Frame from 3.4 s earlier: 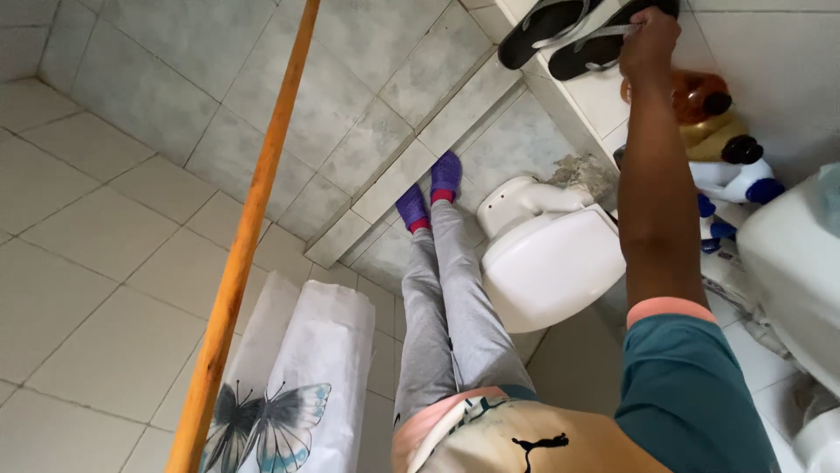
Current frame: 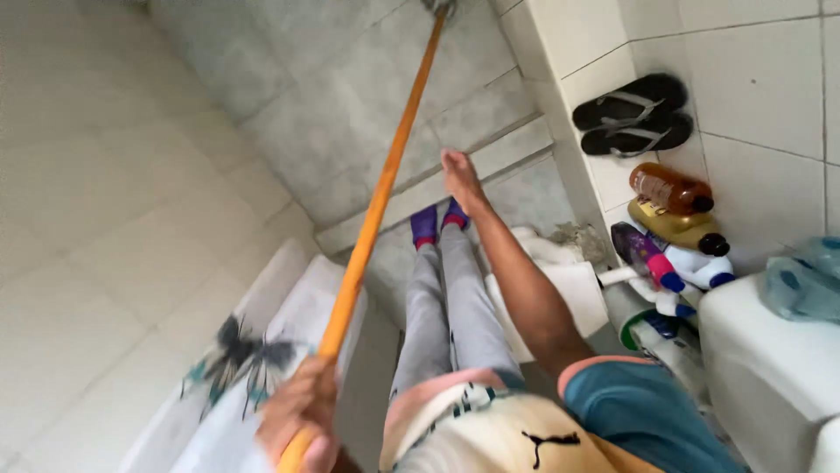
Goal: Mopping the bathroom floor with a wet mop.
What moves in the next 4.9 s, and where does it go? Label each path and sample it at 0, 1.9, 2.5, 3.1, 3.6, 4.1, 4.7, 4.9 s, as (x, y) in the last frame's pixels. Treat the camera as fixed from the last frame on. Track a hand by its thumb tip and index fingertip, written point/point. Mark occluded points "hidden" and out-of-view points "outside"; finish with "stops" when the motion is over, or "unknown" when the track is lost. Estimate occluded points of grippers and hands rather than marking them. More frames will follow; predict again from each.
string mop with orange wooden handle: hidden (374, 181) (443, 236) (404, 281) (302, 349) (293, 365) (273, 362) (249, 316)
right hand: (442, 155)/(450, 160) outside (455, 196)/(460, 199) (427, 229)/(431, 237) (325, 295)/(332, 301) (311, 305)/(318, 304) (298, 323)/(310, 300) (267, 273)/(277, 251)

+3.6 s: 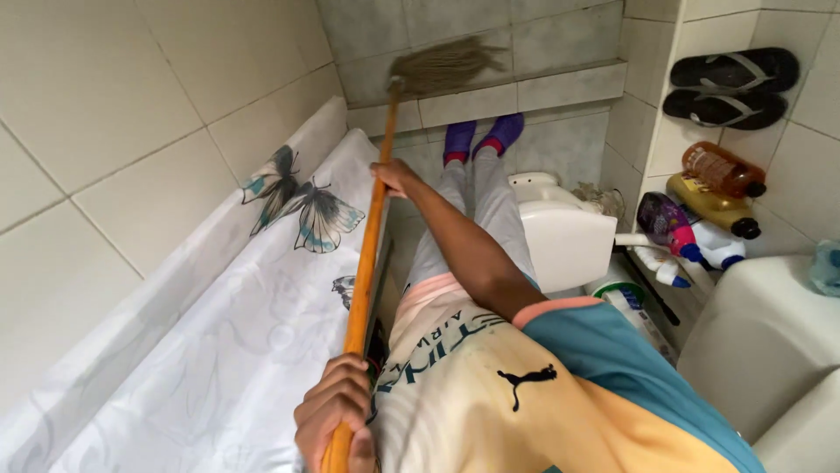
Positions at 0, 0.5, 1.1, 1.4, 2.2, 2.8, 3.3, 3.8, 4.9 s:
string mop with orange wooden handle: (378, 197) (365, 209) (347, 199) (333, 143) (325, 49) outside outside outside outside
left hand: (367, 425)/(354, 430) (396, 403)/(381, 406) (371, 385)/(365, 392) (362, 322)/(366, 325) (399, 191)/(385, 194) (401, 67)/(392, 66) (501, 100)/(501, 95) (415, 181)/(414, 176) (482, 72)/(488, 67)
right hand: (372, 167)/(376, 176) (357, 172)/(361, 174) (344, 183)/(356, 166) (326, 119)/(338, 101) (336, 66)/(344, 45) outside outside outside outside

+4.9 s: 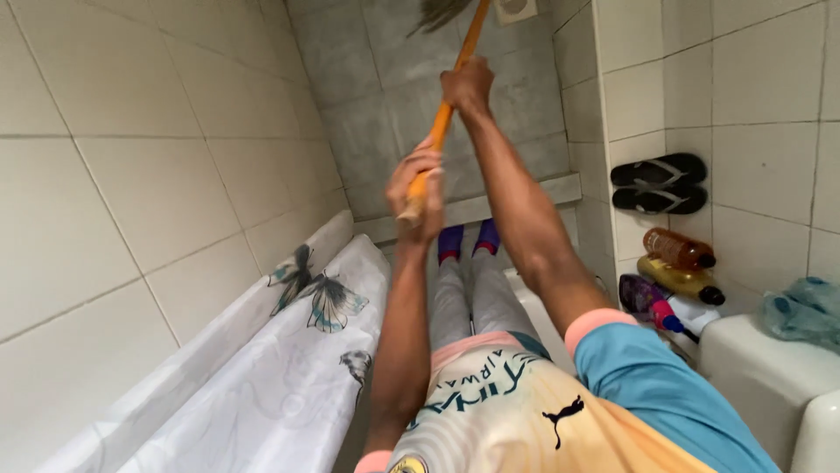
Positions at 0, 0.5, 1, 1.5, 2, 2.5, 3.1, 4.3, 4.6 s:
string mop with orange wooden handle: (461, 68) (395, 131) (339, 218) (426, 181) (444, 151) (369, 234) (432, 272) (381, 279) (356, 299)
left hand: (435, 172)/(439, 169) (330, 312)/(311, 309) (357, 322)/(357, 331) (430, 295)/(422, 307) (348, 311)/(348, 322) (330, 387)/(331, 387) (446, 400)/(431, 417) (324, 472)/(323, 457) (372, 454)/(358, 468)
right hand: (443, 79)/(452, 79) (380, 141)/(406, 120) (328, 222)/(333, 222) (405, 178)/(412, 174) (410, 151)/(436, 135) (341, 240)/(345, 243) (404, 272)/(404, 280) (349, 280)/(356, 282) (336, 296)/(339, 299)

